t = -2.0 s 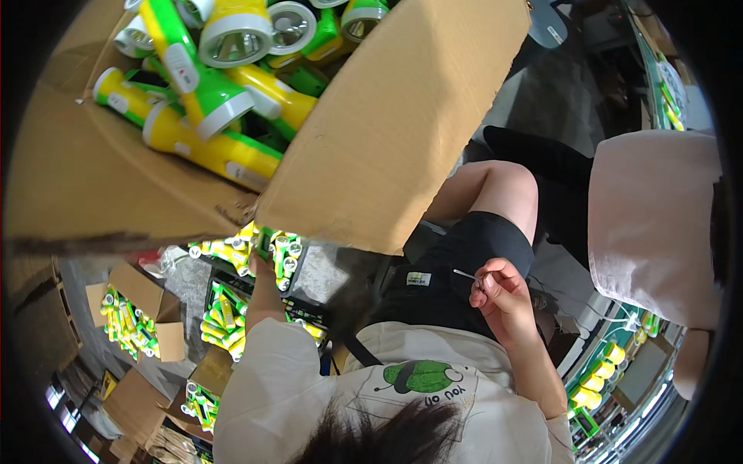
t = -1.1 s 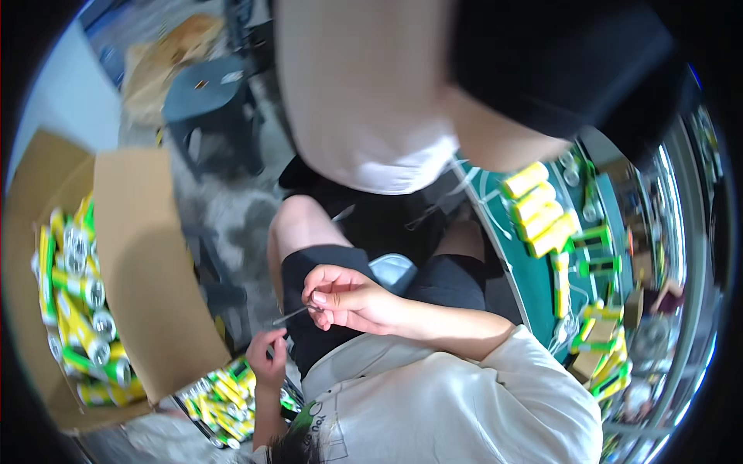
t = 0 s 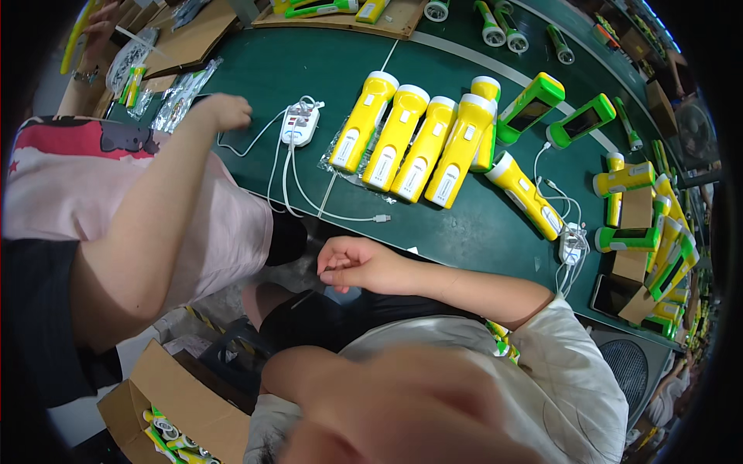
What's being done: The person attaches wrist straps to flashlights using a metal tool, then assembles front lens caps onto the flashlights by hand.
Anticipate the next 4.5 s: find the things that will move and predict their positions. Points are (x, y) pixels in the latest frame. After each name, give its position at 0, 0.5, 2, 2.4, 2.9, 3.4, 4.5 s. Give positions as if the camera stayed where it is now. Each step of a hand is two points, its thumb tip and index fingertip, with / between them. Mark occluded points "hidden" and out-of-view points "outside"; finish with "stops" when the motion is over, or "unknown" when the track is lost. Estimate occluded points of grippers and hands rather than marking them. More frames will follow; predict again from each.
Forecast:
thin metal tool with triangular handle: (325, 274) hidden hidden hidden hidden hidden (417, 207)
yellow and green flashlight: (362, 121) (368, 115) (394, 160) (464, 214) (452, 212) (441, 203) (361, 242)
left hand: outside (362, 148)/(353, 113) (388, 253)/(361, 149) (471, 278)/(426, 192) (446, 272)/(424, 204) (461, 298)/(417, 190) (376, 293)/(386, 203)
right hand: (325, 281)/(324, 276) (355, 302)/(341, 290) (389, 293)/(377, 286) (363, 294)/(355, 286) (377, 299)/(371, 288) (363, 294)/(359, 281) (419, 150)/(416, 157)

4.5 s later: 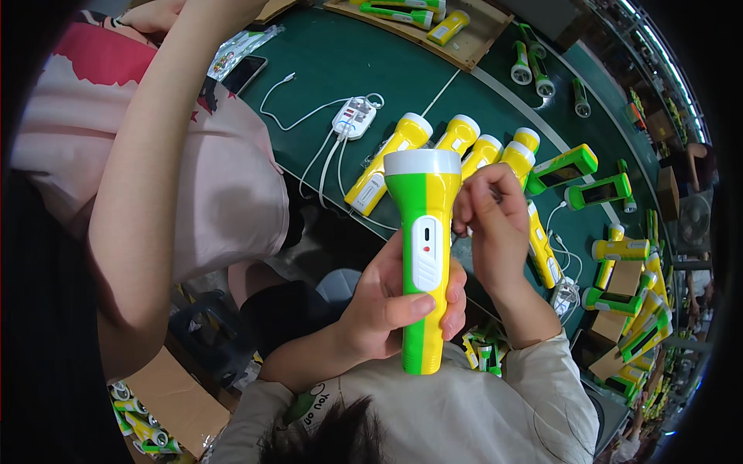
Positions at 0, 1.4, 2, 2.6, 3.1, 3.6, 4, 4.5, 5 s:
thin metal tool with triangular handle: (462, 233) (513, 271) (453, 257) (488, 235) (506, 233) (498, 223) (503, 226) (501, 224) hidden
yellow and green flashlight: (424, 255) (443, 329) (358, 195) (415, 256) (441, 255) (427, 262) (431, 263) (429, 260) (420, 264)
left hand: (428, 306)/(443, 223) (440, 316)/(447, 274) (387, 239)/(360, 177) (373, 244)/(458, 254) (431, 291)/(445, 241) (393, 257)/(453, 269) (395, 243)/(450, 313) (395, 249)/(462, 272) (440, 309)/(443, 258)
right hand: (480, 182)/(473, 188) (493, 313)/(468, 274) (425, 269)/(425, 240) (463, 244)/(463, 228) (473, 240)/(466, 215) (468, 227)/(465, 218) (469, 235)/(479, 229) (466, 232)/(471, 226) (486, 220)/(475, 226)

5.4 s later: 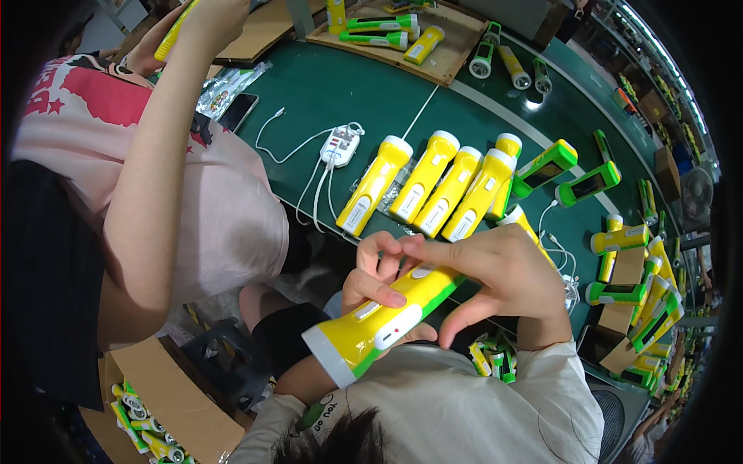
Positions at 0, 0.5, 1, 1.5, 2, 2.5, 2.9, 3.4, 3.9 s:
thin metal tool with triangular handle: hidden hidden (498, 282) (466, 303) (436, 309) (435, 303) (422, 283) (406, 276) (404, 300)
yellow and green flashlight: (383, 321) (421, 295) (395, 257) (372, 261) (360, 261) (363, 260) (352, 252) (321, 251) (381, 257)
left hand: (438, 335)/(399, 298) (398, 323)/(417, 245) (402, 304)/(380, 218) (345, 294)/(366, 220) (328, 305)/(357, 220) (357, 303)/(355, 221) (383, 310)/(344, 218) (356, 314)/(311, 215) (357, 283)/(401, 246)
right hand: (441, 333)/(425, 249) (456, 295)/(439, 262) (558, 283)/(506, 265) (495, 314)/(526, 276) (454, 334)/(489, 289) (458, 321)/(479, 280) (448, 322)/(440, 264) (442, 246)/(433, 226) (448, 325)/(419, 293)

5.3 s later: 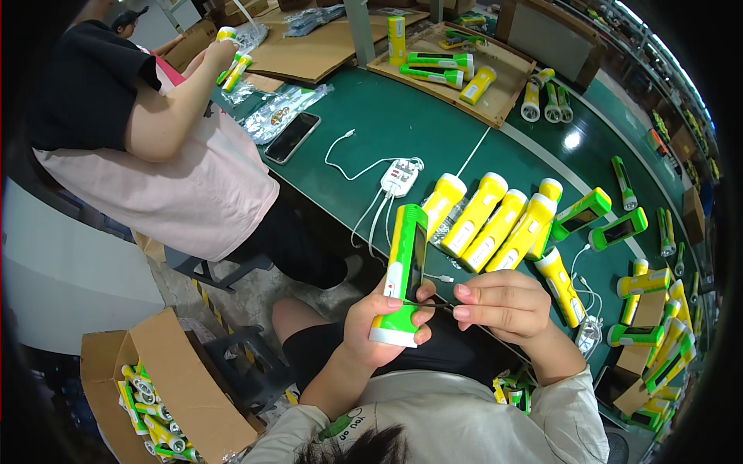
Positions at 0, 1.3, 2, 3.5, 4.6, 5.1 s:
thin metal tool with triangular handle: (439, 306) (440, 302) (438, 350) (443, 358) (502, 311) (513, 314)
yellow and green flashlight: (404, 276) (379, 268) (408, 287) (442, 302) (445, 312) (447, 315)
left hand: (394, 303)/(415, 262) (361, 299)/(375, 240) (351, 273)/(428, 291) (417, 313)/(470, 299) (406, 299)/(477, 305) (424, 293)/(487, 306)
right hand: (461, 316)/(458, 305) (459, 284)/(446, 265) (484, 377)/(465, 355) (466, 386)/(464, 408) (511, 274)/(513, 240) (530, 275)/(530, 253)

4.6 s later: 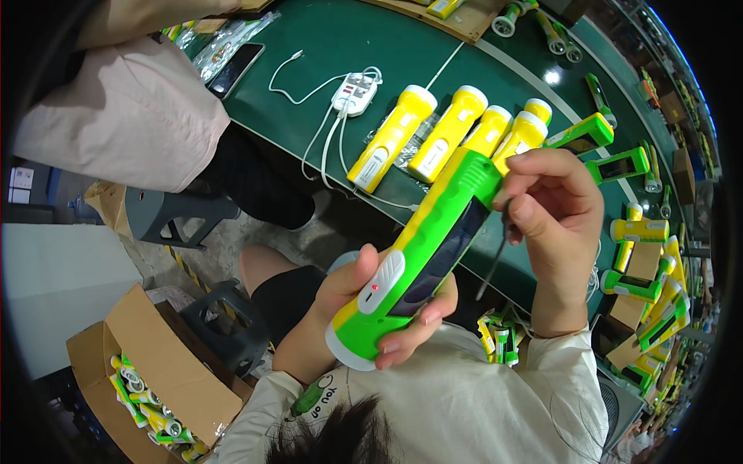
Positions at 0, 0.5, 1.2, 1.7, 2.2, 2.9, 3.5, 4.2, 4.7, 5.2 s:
thin metal tool with triangular handle: (497, 255) (513, 261) (513, 270) hidden hidden hidden hidden hidden hidden hidden
yellow and green flashlight: (418, 255) (421, 258) (425, 285) (410, 285) (378, 142) (467, 196) (463, 229) (476, 254) stops
left hand: (363, 240)/(460, 244) (388, 230)/(474, 247) (392, 327)/(437, 265) (412, 343)/(415, 251) (381, 182)/(382, 142) (469, 168)/(489, 184) (470, 189)/(493, 204) (485, 216)/(506, 231) (487, 203)/(512, 229) (491, 207)/(509, 233)
right hand: (508, 205)/(508, 158) (537, 206)/(533, 176) (496, 234)/(464, 176) (491, 278)/(448, 163) (419, 209)/(415, 208) (508, 234)/(519, 221) (480, 245)/(480, 221) (481, 245)/(483, 224) (478, 247)/(485, 225) (475, 251)/(483, 227)

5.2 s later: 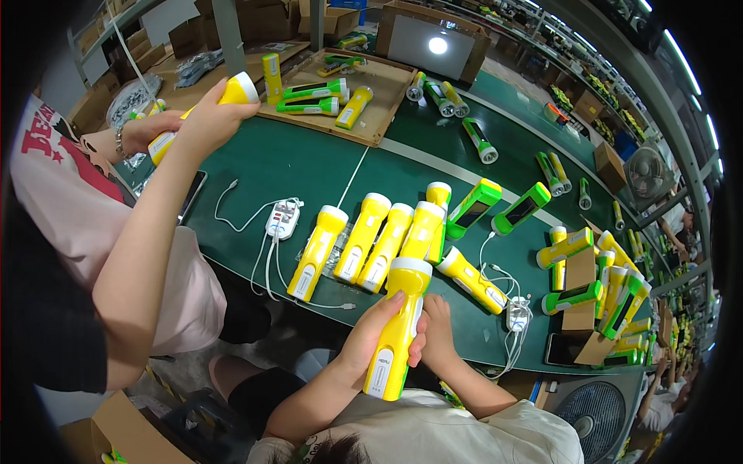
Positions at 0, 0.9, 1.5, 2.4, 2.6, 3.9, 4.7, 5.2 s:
yellow and green flashlight: (397, 328) (411, 336) (428, 311) (397, 294) (422, 310) (401, 307) (410, 342) (419, 371)
left hand: (396, 293)/(420, 307) (419, 315)/(426, 306) (404, 327)/(381, 305) (304, 307)/(324, 293) (355, 359)/(366, 302) (376, 345)/(348, 320) (366, 395)/(328, 362) (369, 430)/(319, 394)
right hand: (408, 326)/(409, 305) (446, 303)/(432, 287) (466, 318)/(450, 268) (423, 279)/(435, 251) (457, 303)/(463, 254) (408, 329)/(419, 261) (464, 368)/(442, 260) (463, 381)/(463, 323)

